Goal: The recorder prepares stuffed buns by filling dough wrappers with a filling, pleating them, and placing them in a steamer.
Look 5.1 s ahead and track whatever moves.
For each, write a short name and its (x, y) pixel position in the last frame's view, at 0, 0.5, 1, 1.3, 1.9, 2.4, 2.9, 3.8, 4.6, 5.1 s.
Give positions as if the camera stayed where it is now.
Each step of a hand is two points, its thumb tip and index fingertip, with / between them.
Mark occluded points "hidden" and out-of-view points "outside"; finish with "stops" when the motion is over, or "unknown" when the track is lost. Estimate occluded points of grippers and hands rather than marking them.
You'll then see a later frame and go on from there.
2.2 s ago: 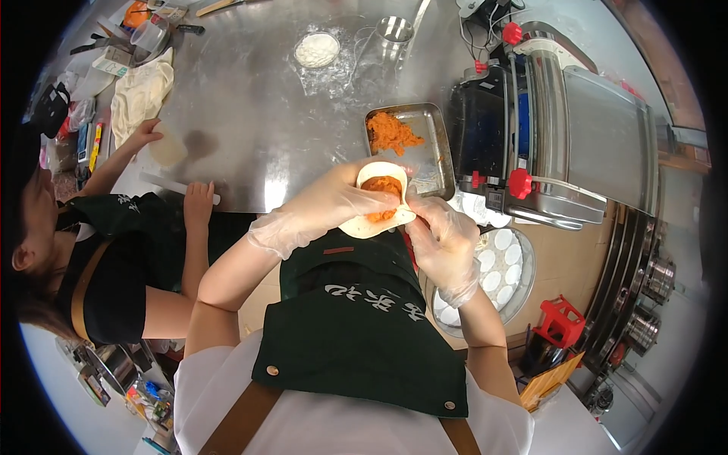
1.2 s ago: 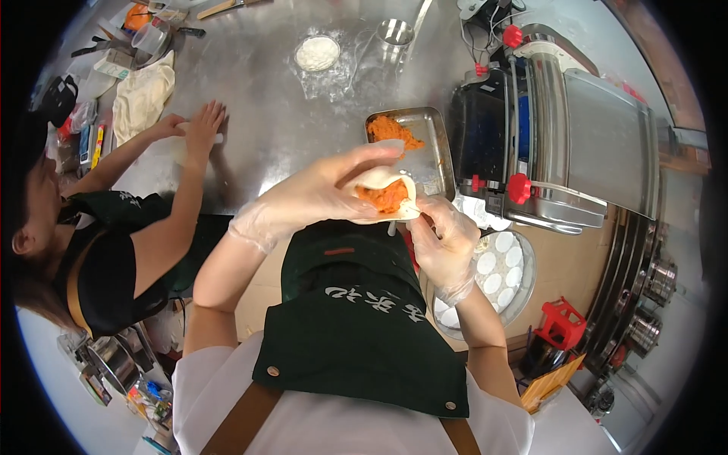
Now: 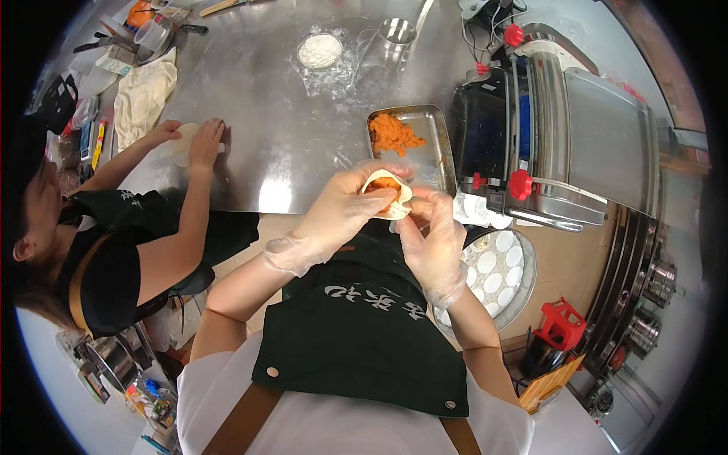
pleated bun with orange filling: (387, 195) (387, 197) (391, 192) (391, 190) (396, 186) (397, 187) (404, 196) (431, 244) (442, 242) (372, 240)
left hand: (394, 194)/(408, 177) (387, 196)/(405, 175) (396, 192)/(402, 156) (392, 193)/(406, 157) (395, 188)/(409, 150) (400, 195)/(411, 154) (367, 157)/(417, 163) (481, 195)/(467, 242) (432, 202)/(469, 205) (349, 251)/(388, 197)
right hand: (400, 216)/(407, 202) (401, 212)/(402, 197) (399, 208)/(408, 195) (401, 207)/(405, 196) (400, 207)/(408, 195) (404, 204)/(412, 194) (415, 211)/(427, 200) (448, 264)/(447, 254) (448, 253)/(461, 242) (380, 251)/(398, 233)

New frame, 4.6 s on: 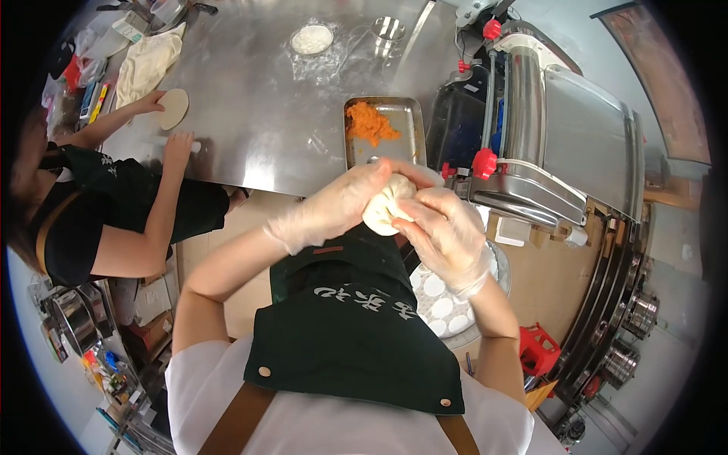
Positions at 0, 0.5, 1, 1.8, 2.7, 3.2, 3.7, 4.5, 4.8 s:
pleated bun with orange filling: (389, 205) (321, 196) (275, 219) (296, 167) (297, 167) (301, 167) stops
left hand: (375, 151)/(426, 177) (286, 193)/(340, 158) (258, 185)/(303, 194) (271, 171)/(290, 146) (267, 171)/(290, 149) (274, 171)/(295, 151) (276, 171)/(296, 151) (272, 174)/(297, 151) (260, 164)/(279, 148)
right hand: (398, 222)/(409, 204) (327, 212)/(344, 192) (268, 237)/(278, 194) (303, 173)/(326, 154) (310, 183)/(326, 150) (311, 178)/(325, 154) (317, 182)/(326, 154) (321, 181)/(332, 159) (303, 180)/(329, 156)

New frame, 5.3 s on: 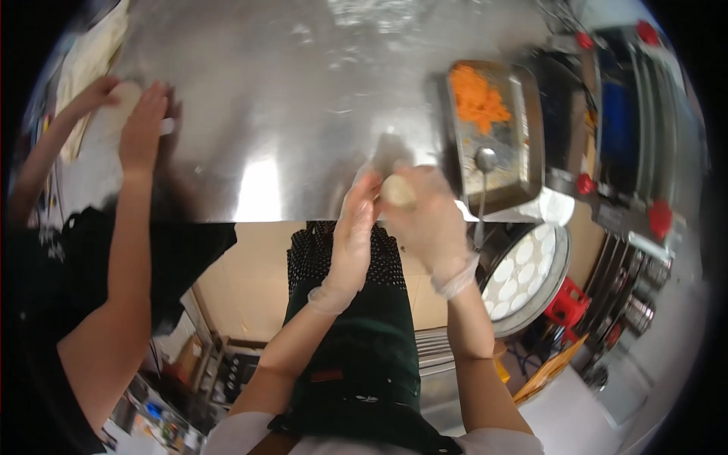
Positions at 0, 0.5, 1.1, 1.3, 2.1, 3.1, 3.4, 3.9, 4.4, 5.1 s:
pleated bun with orange filling: (398, 193) (513, 313) (557, 236) (550, 229) (570, 243) hidden hidden hidden hidden hidden
flat round dough wrapper: (123, 102) (123, 102) (123, 102) (123, 102) (123, 102) outside outside outside outside (440, 107)
metal spoon: (483, 188) (483, 188) (483, 188) (483, 188) (483, 188) hidden hidden hidden hidden (470, 180)
left hand: (363, 204)/(370, 175) (475, 289)/(478, 289) (441, 281)/(435, 280) (436, 285)/(428, 283) (410, 288)/(406, 276) (266, 183)/(280, 169) (242, 140)/(257, 130) (256, 41)/(280, 31) (315, 31)/(354, 16) (374, 67)/(406, 43)
right hand: (391, 203)/(401, 172) (471, 321)/(495, 296) (539, 231)/(546, 225) (533, 221)/(537, 217) (466, 324)/(464, 297) outside outside outside (432, 42)/(421, 33) (452, 211)/(462, 203)

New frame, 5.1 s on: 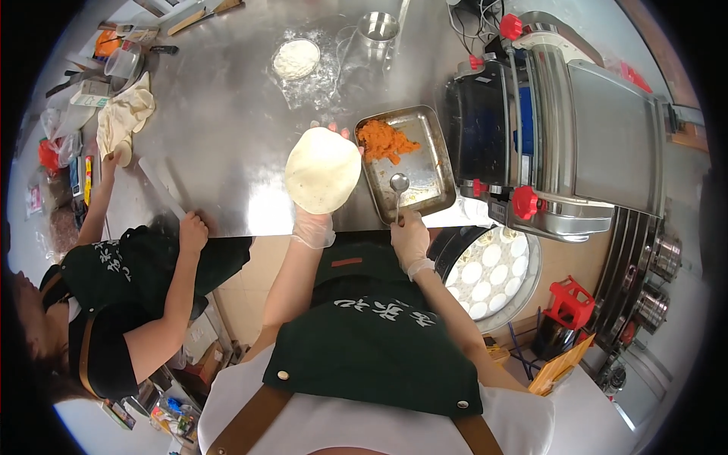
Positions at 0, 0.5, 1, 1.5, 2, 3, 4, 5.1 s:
flat round dough wrapper: (323, 169) (348, 186) (348, 186) (346, 186) (346, 187) (344, 188) (363, 166) (361, 167)
metal spoon: (398, 200) (435, 157) (407, 168) (395, 166) (386, 158) (383, 174) (400, 168) (403, 168)
mound of orange filling: (384, 141) (384, 141) (384, 141) (376, 144) (376, 146) (375, 144) (366, 161) (367, 163)
left hand: (298, 150)/(318, 128) (331, 166)/(353, 159) (335, 167)/(357, 162) (337, 168)/(356, 160) (335, 168)/(354, 159) (334, 168)/(352, 160) (381, 149)/(384, 139) (358, 133)/(380, 128)
right hand: (393, 224)/(403, 217) (439, 183)/(433, 170) (416, 190)/(412, 171) (407, 187)/(402, 167) (400, 184)/(392, 169) (395, 197)/(391, 177) (412, 220)/(408, 185) (409, 225)/(405, 190)

